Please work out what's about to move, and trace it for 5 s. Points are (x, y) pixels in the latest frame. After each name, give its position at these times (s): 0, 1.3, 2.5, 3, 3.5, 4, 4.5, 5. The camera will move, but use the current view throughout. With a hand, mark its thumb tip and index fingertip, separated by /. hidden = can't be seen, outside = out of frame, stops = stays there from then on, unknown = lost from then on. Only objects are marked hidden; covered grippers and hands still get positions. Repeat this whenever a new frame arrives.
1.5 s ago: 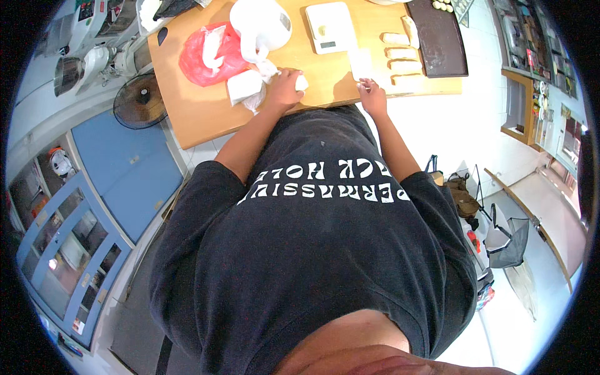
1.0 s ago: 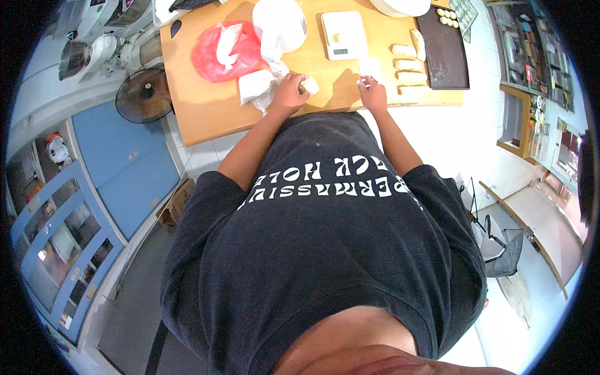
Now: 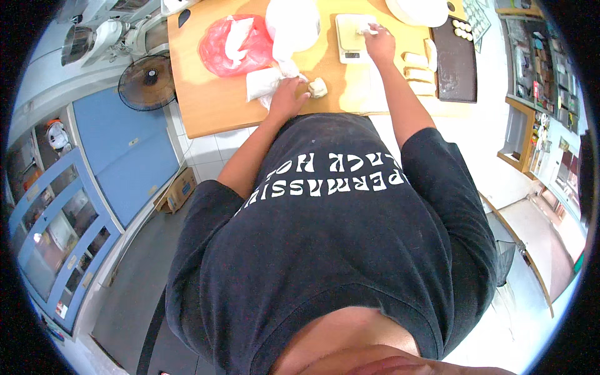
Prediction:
small dough ball: (360, 31) (353, 27) (353, 27) (353, 27) (356, 17) (354, 82) hidden hidden
large lump of dough: (318, 88) (320, 82) (332, 85) (319, 73) stops
left hand: (308, 95)/(301, 82) (330, 96)/(323, 77) (335, 95)/(329, 79) (322, 86)/(313, 65) (306, 89)/(299, 71) (318, 92)/(317, 76) (307, 98)/(306, 84) (306, 97)/(304, 82)
right hand: (366, 32)/(369, 25) (376, 92)/(377, 82) (372, 80)/(370, 72) (353, 67)/(355, 59) (354, 21)/(356, 12) (349, 96)/(352, 84) (340, 100)/(347, 83) (342, 104)/(350, 84)

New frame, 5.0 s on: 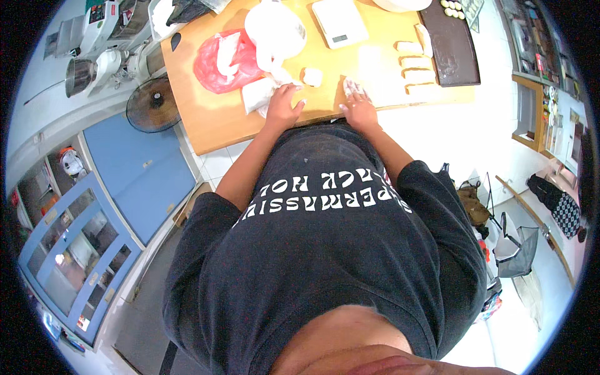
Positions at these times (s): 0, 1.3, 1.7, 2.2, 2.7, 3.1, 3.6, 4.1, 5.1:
left hand: (303, 101)/(299, 87) (299, 95)/(294, 84) (298, 94)/(294, 83) (301, 94)/(297, 82) (302, 94)/(299, 84) (302, 98)/(298, 87) (300, 95)/(297, 85) (300, 96)/(297, 85) (319, 90)/(316, 80)
right hand: (341, 104)/(347, 83) (332, 99)/(345, 80) (328, 91)/(341, 72) (327, 92)/(337, 72) (331, 87)/(341, 67) (341, 85)/(353, 68) (344, 86)/(354, 68) (345, 91)/(351, 72) (350, 97)/(351, 79)

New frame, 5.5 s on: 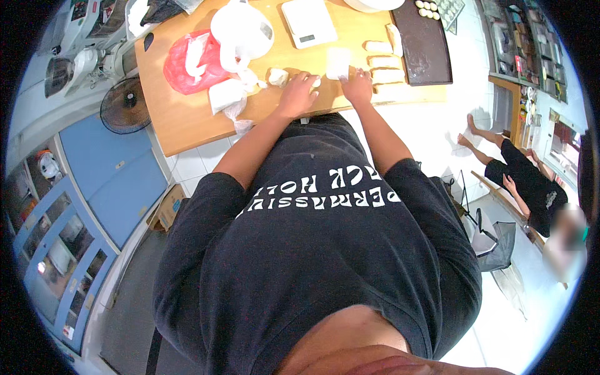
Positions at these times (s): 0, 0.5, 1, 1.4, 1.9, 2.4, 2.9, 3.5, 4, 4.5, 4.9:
small dough ball: (316, 82) (313, 80) (331, 63) (329, 61) hidden hidden hidden hidden hidden hidden hidden
white plastic dough scraper: (337, 64) (343, 55) (346, 27) stops
left hand: (316, 93)/(317, 79) (314, 86)/(316, 78) (335, 71)/(328, 54) (312, 90)/(305, 70) (309, 97)/(309, 79) stops
right hand: (340, 78)/(357, 70) (336, 71)/(354, 63) (353, 53)/(362, 44) (328, 65)/(328, 57) (326, 83)/(324, 71) (334, 79)/(333, 68) (342, 65)/(348, 54) (326, 75)/(328, 61) (323, 80)/(325, 65) stops

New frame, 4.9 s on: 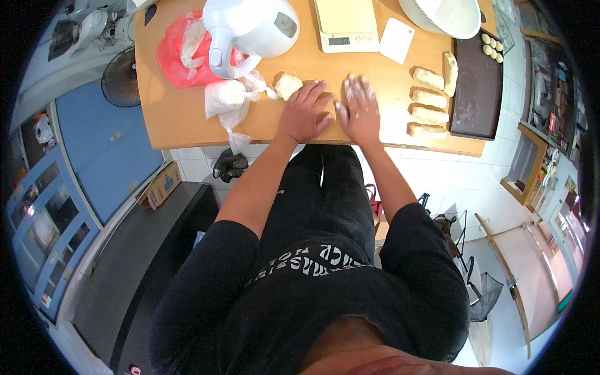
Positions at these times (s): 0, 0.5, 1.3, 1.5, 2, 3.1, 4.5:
right hand: (345, 100)/(354, 80) (346, 104)/(346, 88) (353, 89)/(365, 69) (351, 116)/(361, 93) (356, 118)/(360, 98) (365, 92)/(378, 75) (373, 98)/(384, 82)

